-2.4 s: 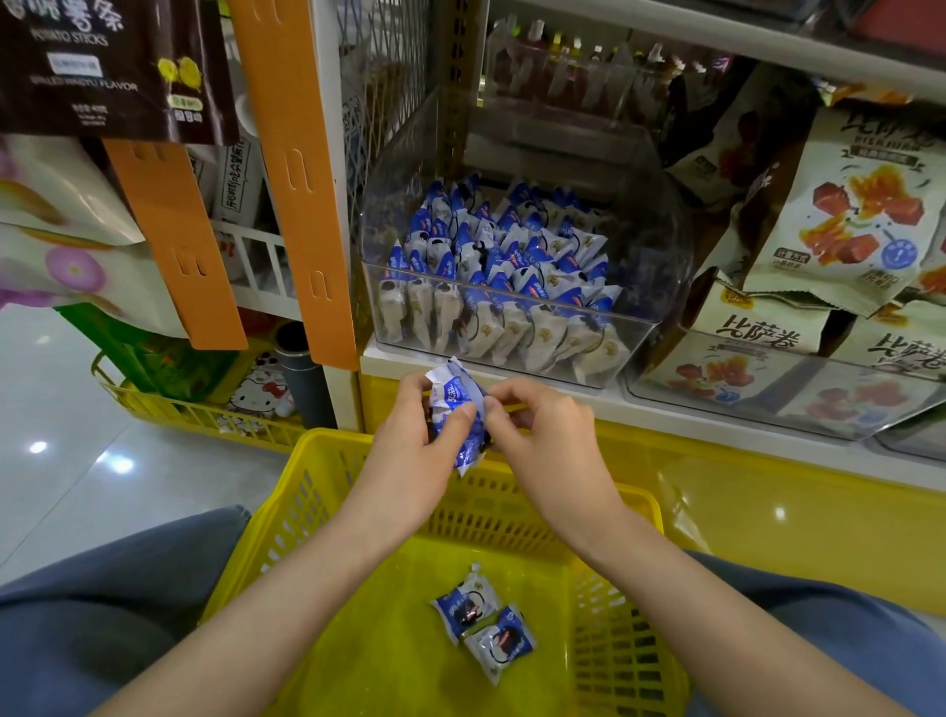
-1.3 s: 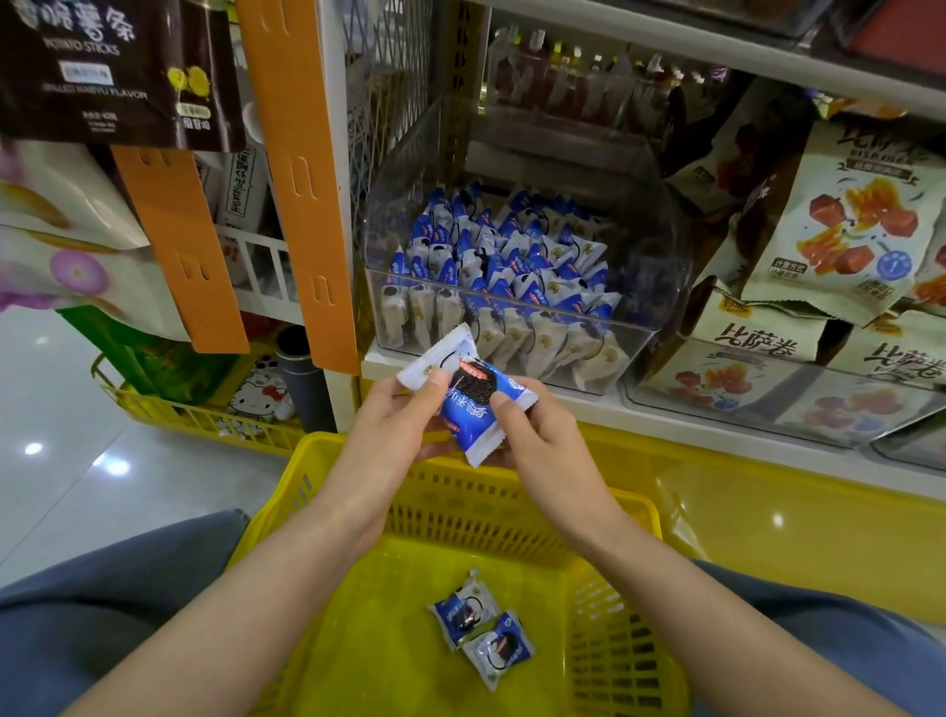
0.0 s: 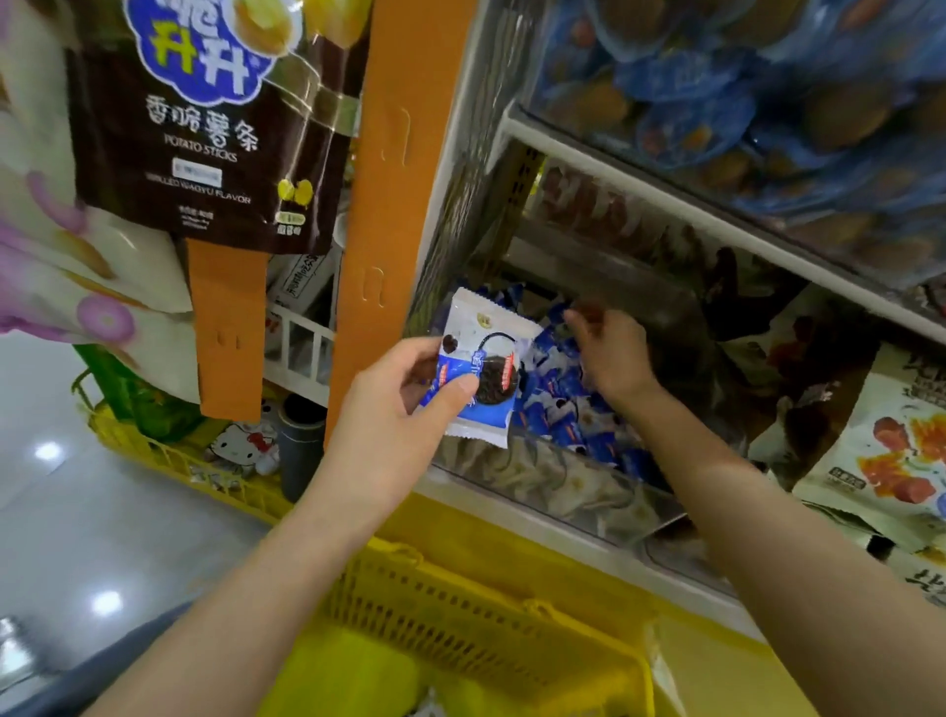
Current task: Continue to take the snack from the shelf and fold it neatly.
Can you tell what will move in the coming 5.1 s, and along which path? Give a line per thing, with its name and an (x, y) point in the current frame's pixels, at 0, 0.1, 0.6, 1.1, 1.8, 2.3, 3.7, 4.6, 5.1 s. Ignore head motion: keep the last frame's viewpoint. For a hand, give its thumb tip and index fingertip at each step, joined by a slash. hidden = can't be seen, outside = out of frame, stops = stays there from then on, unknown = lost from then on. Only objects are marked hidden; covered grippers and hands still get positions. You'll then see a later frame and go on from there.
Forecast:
blue and white cookie packet: (480, 367) (481, 355) (480, 334) (489, 346) (506, 460) (510, 426) hidden hidden hidden
blue and white cookie packet: hidden hidden hidden (567, 279) (459, 446) (434, 419) (456, 375) (460, 377) (502, 424)
left hand: (479, 373)/(482, 342) (479, 359)/(478, 329) (478, 343)/(478, 307) (481, 355)/(464, 327) (498, 450)/(480, 392) (480, 421)/(456, 382) (450, 351)/(451, 334) (452, 352)/(452, 335) (499, 405)/(496, 374)
right hand: (568, 309)/(570, 307) (564, 309)/(565, 312) (547, 313)/(551, 324) (583, 270)/(582, 277) (527, 412)/(526, 384) (508, 450)/(525, 407) (525, 296)/(532, 296) (543, 342)/(553, 342) (537, 360)/(509, 373)

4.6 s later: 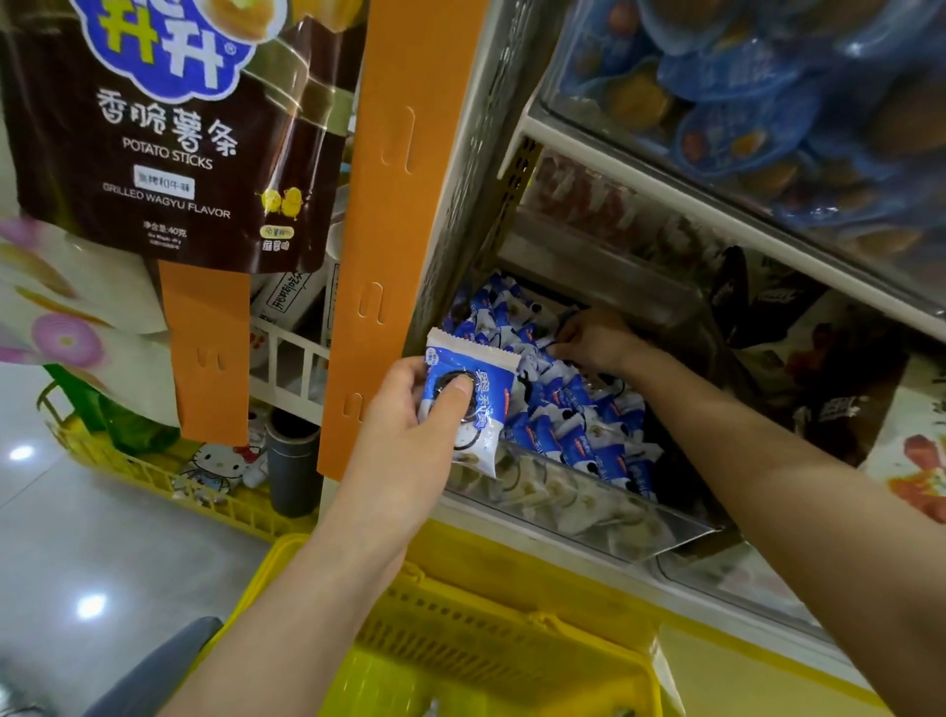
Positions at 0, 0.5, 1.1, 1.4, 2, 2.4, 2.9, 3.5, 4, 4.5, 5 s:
blue and white cookie packet: (469, 399) (518, 454) (518, 645) (534, 610) (504, 653) (515, 689) (529, 585) (513, 579) (522, 589) (515, 615) (500, 628)
left hand: (459, 373)/(457, 351) (514, 433)/(510, 397) (523, 557)/(525, 600) (550, 594)/(531, 569) (501, 588)/(519, 619) (516, 595)/(530, 627) (465, 535)/(507, 587) (485, 554)/(496, 531) (510, 611)/(531, 580) (504, 603)/(501, 573) (498, 581)/(471, 590)
right hand: (546, 346)/(555, 345) (557, 385)/(524, 397) (521, 583)/(527, 597) (560, 561)/(564, 577) (500, 632)/(501, 591) (521, 608)/(520, 617) (553, 593)/(558, 589) (535, 574)/(493, 564) (518, 581)/(504, 570) (485, 606)/(501, 594) (469, 640)/(491, 600)

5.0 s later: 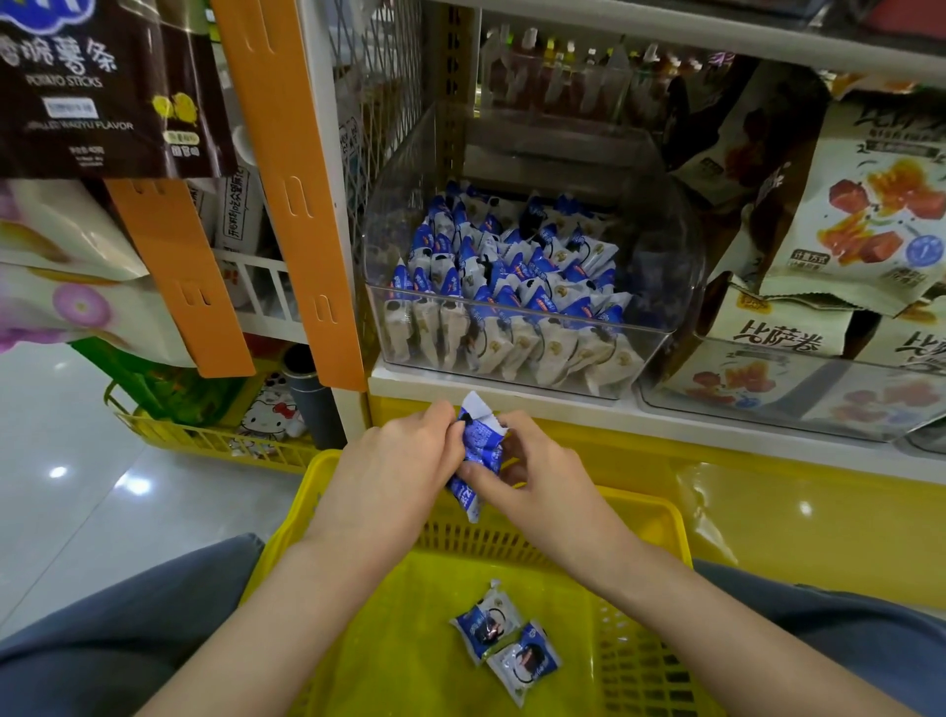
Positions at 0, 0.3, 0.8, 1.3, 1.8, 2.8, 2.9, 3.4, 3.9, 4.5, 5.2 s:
blue and white cookie packet: (477, 451) (491, 444) (486, 413) (466, 386) (460, 298) (402, 205) (403, 206) (411, 219) (427, 253) (506, 199) hidden
blue and white cookie packet: hidden hidden hidden hidden hidden hidden hidden (512, 174) (484, 275) (398, 271) (404, 236)
left hand: (467, 412)/(449, 428) (478, 418)/(467, 429) (458, 396)/(493, 404) (457, 360)/(470, 355) (443, 283)/(464, 279) (383, 196)/(410, 196) (385, 200)/(412, 197) (419, 232)/(418, 216) (414, 259)/(428, 257) (390, 257)/(394, 242) (394, 228)/(387, 203)
right hand: (451, 463)/(468, 433) (471, 444)/(481, 429) (481, 421)/(474, 365) (480, 410)/(473, 380) (502, 337)/(496, 307) (533, 229)/(552, 226) (539, 226)/(555, 223) (506, 156)/(523, 167) (486, 234)/(490, 239) (495, 198)/(487, 216) (515, 199)/(520, 197)

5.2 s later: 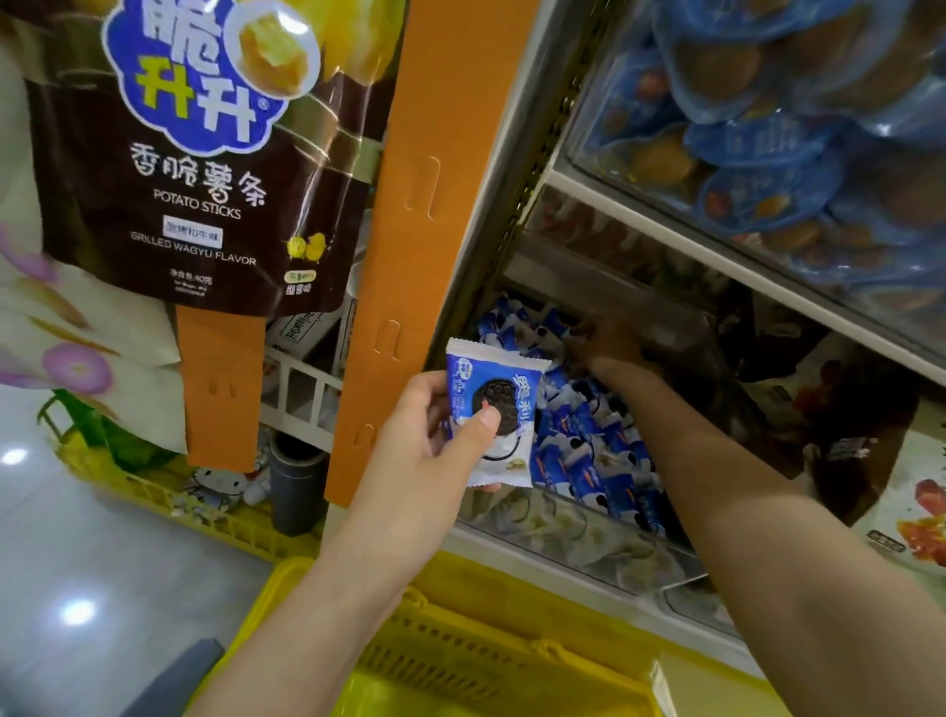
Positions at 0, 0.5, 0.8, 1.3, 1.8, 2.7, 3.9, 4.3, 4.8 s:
blue and white cookie packet: (494, 412) (508, 433) (528, 476) (503, 629) (541, 595) (493, 631) (529, 586) (533, 590) (540, 598)
left hand: (489, 406)/(481, 366) (509, 422)/(498, 382) (534, 468)/(528, 429) (524, 544)/(526, 562) (553, 610)/(524, 552) (487, 572)/(504, 579) (507, 571)/(531, 581) (505, 571)/(523, 551) (533, 611)/(543, 534)
right hand: (564, 336)/(566, 332) (584, 315)/(571, 327) (583, 393)/(553, 407) (534, 568)/(526, 591) (577, 554)/(572, 566) (487, 639)/(493, 601) (515, 666)/(511, 632) (547, 599)/(509, 577) (547, 594)/(531, 561)

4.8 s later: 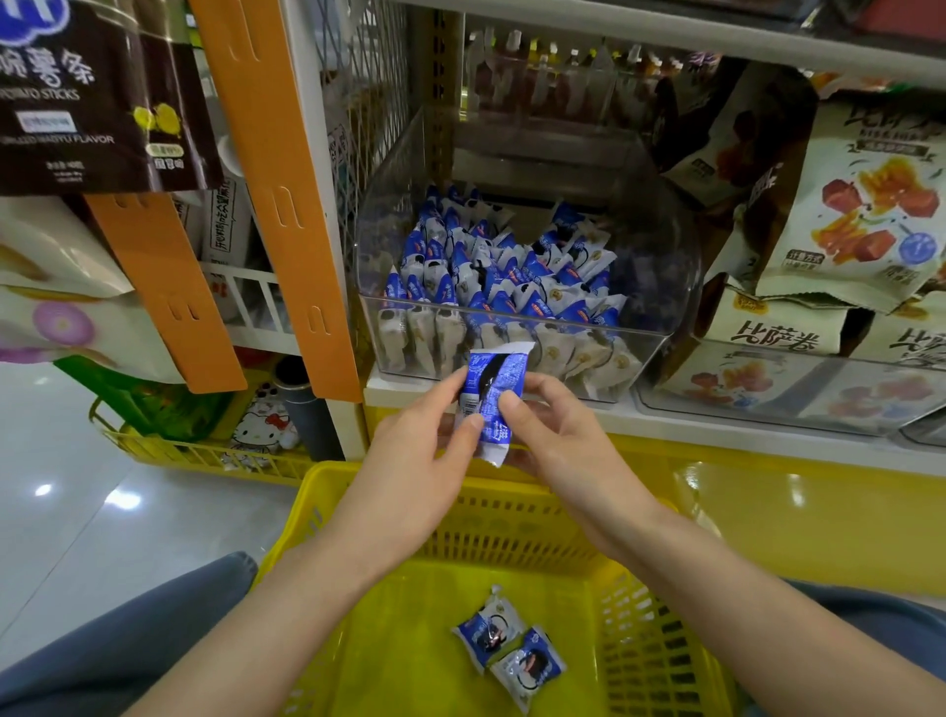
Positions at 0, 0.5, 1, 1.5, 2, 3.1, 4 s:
blue and white cookie packet: (492, 401) (473, 423) (477, 424) (473, 396) (500, 356) hidden hidden
left hand: (483, 408)/(483, 349) (458, 396)/(464, 362) (456, 386)/(476, 380) (443, 369)/(453, 367) (469, 313)/(464, 272) (461, 297)/(458, 319) (461, 294)/(467, 316)
right hand: (495, 393)/(482, 378) (468, 419)/(467, 396) (468, 420)/(479, 392) (465, 416)/(491, 371) (526, 363)/(509, 349) (496, 204)/(503, 207) (545, 209)/(552, 211)

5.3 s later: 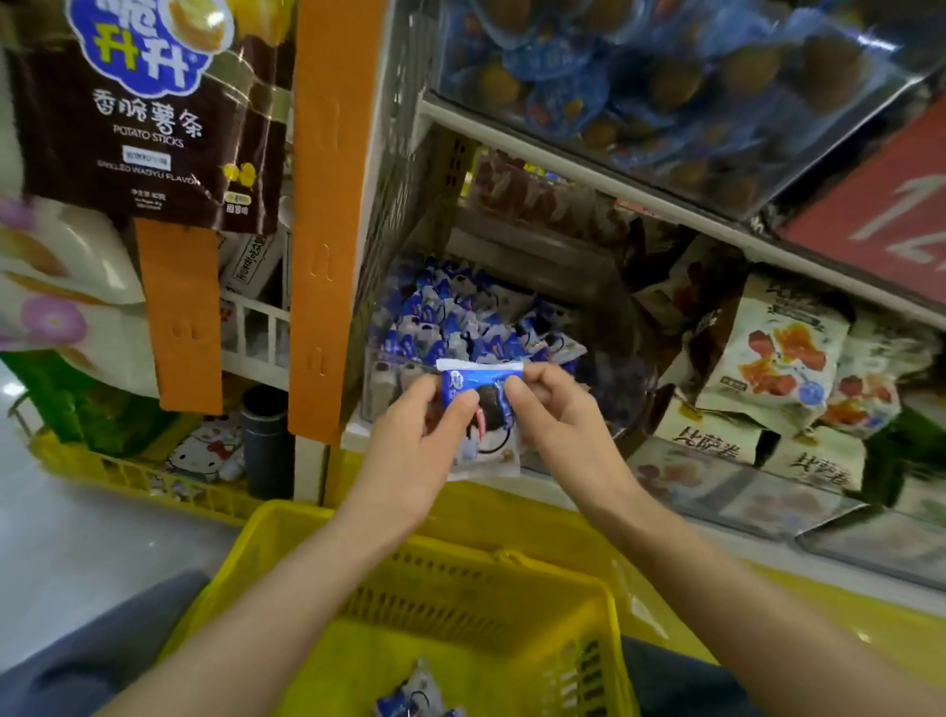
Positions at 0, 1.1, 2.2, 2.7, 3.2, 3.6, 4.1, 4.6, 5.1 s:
blue and white cookie packet: (480, 415) (494, 464) (493, 452) (472, 431) (499, 436) (494, 452) (504, 445) (519, 405) (542, 274)
left hand: (474, 389)/(478, 403) (507, 462)/(483, 440) (468, 427)/(460, 448) (459, 415)/(454, 390) (517, 463)/(507, 410) (489, 440)/(492, 407) (511, 435)/(523, 443) (482, 378)/(483, 349) (446, 364)/(432, 380)
right hand: (502, 379)/(493, 385) (523, 430)/(516, 438) (517, 435)/(516, 425) (489, 460)/(485, 450) (507, 432)/(493, 432) (485, 451)/(503, 439) (468, 466)/(517, 400) (516, 413)/(506, 403) (534, 266)/(545, 273)

